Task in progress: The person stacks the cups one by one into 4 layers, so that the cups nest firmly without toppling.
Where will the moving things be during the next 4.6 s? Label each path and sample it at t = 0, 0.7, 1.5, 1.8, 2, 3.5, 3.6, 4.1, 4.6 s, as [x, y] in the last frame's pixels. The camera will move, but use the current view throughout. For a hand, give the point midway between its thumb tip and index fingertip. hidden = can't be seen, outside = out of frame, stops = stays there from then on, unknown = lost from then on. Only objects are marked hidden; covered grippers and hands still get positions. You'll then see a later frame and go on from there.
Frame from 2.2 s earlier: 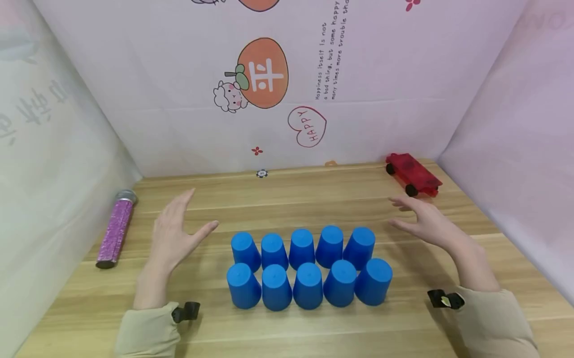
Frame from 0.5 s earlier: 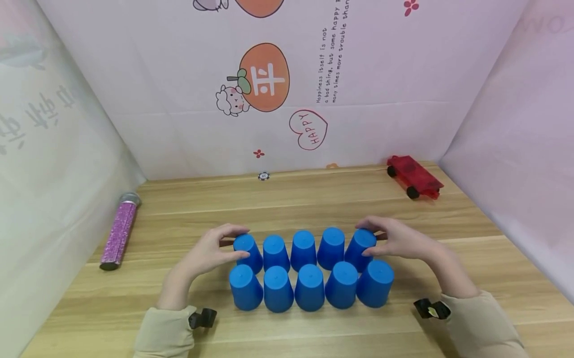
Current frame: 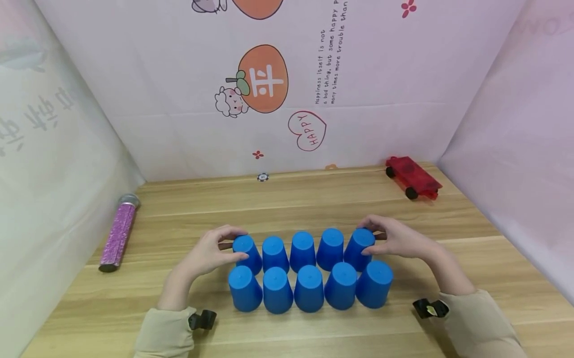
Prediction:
blue plastic cup: [360, 249] [361, 246] [350, 223] [334, 219] [323, 219] [312, 223] stops
left hand: [254, 244] [253, 245] [253, 246] [253, 246] [252, 246] [251, 245] [251, 246] [250, 247] [242, 245]
right hand: [366, 241] [368, 237] [353, 212] [337, 212] [327, 211] [315, 215] [316, 215] [337, 209] [355, 215]

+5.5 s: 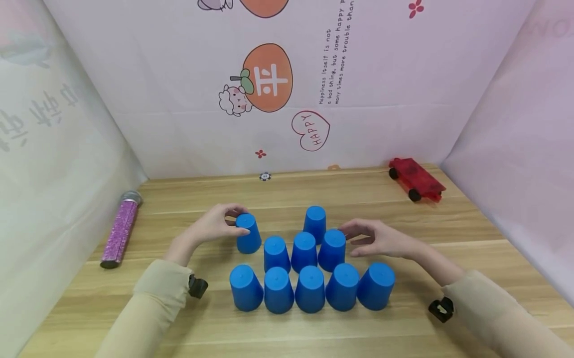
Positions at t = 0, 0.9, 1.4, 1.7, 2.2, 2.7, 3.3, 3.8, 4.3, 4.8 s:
blue plastic cup: [248, 233] [281, 225] [287, 225] stops
blue plastic cup: [333, 249] [333, 249] [333, 249] [333, 249] [333, 249] [343, 244] [350, 224] [341, 224] stops
left hand: [255, 222] [288, 218] [295, 217] [296, 216] [286, 217] [266, 225] [246, 241] [260, 244] [274, 242] [279, 244]
right hand: [351, 240] [341, 241] [340, 241] [339, 242] [338, 242] [351, 234] [357, 212] [347, 213] stops

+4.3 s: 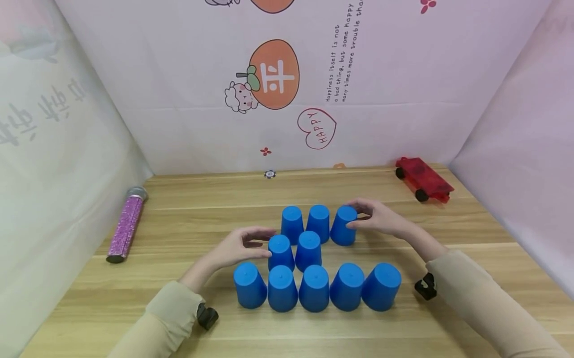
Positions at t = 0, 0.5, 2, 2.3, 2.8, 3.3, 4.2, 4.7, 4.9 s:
blue plastic cup: [281, 251] [280, 251] [255, 237] [259, 231] [264, 226] stops
blue plastic cup: [382, 286] [382, 286] [382, 286] [382, 286] [382, 286] [382, 287] [382, 286] [388, 276] [393, 265]
left hand: [278, 241] [284, 243] [261, 225] [264, 220] [269, 216] [272, 217] [272, 218] [256, 218] [247, 220]
right hand: [351, 215] [351, 215] [393, 231] [400, 248] [399, 271] [392, 275] [389, 276] [400, 263] [403, 252]

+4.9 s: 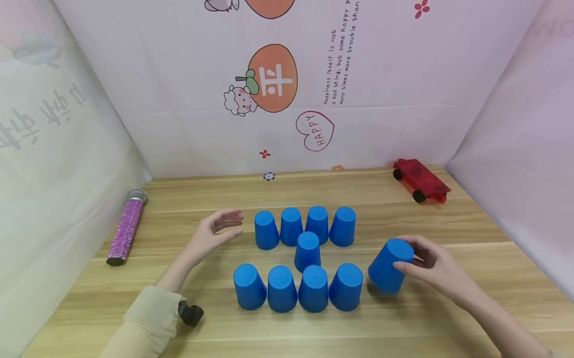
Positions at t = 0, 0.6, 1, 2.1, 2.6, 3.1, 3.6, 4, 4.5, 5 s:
blue plastic cup: [391, 265] [384, 212] [345, 195] [334, 200] stops
blue plastic cup: [249, 286] [249, 286] [249, 286] [250, 286] [244, 282] [239, 269] [241, 240] [252, 219] [265, 203] [272, 200]
left hand: [247, 221] [230, 243] [242, 262] [254, 274] [249, 269] [243, 255] [245, 229] [257, 206] [270, 190] [278, 186]
right hand: [401, 251] [393, 200] [353, 182] [339, 187] [339, 188] [350, 183] [373, 198] [379, 232] [365, 265] [353, 272]

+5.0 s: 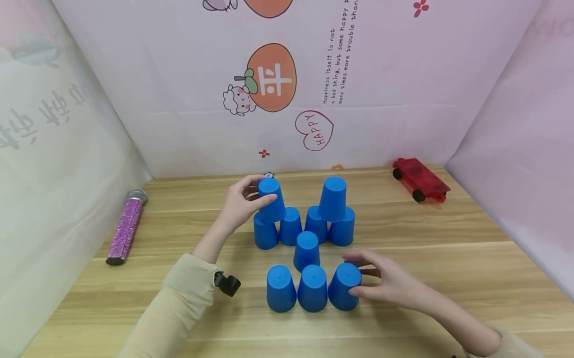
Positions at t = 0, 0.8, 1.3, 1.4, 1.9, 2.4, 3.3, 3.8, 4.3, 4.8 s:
blue plastic cup: [344, 285] [345, 286] [345, 287] [345, 287] [363, 272] [390, 212] [322, 160] [302, 176] [300, 194] [302, 200]
left hand: [277, 186] [280, 188] [279, 189] [279, 189] [259, 194] [242, 208] [259, 246] [272, 259] [285, 268] [289, 271]
right hand: [352, 272] [350, 275] [350, 277] [350, 276] [373, 259] [406, 202] [333, 146] [307, 164] [305, 182] [305, 188]

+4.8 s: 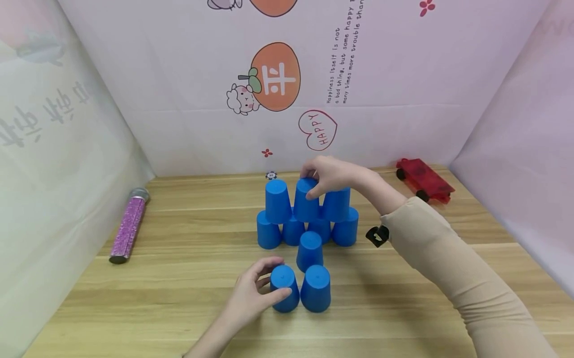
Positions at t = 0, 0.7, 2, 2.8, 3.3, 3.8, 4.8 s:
blue plastic cup: [284, 288] [283, 288] [262, 242] [268, 198] [274, 175] [286, 167] [291, 168]
left hand: [293, 272] [292, 274] [266, 226] [271, 181] [278, 157] [292, 149] [299, 149]
right hand: [309, 188] [309, 184] [381, 197] [345, 257] [329, 276] [323, 276] [319, 278]

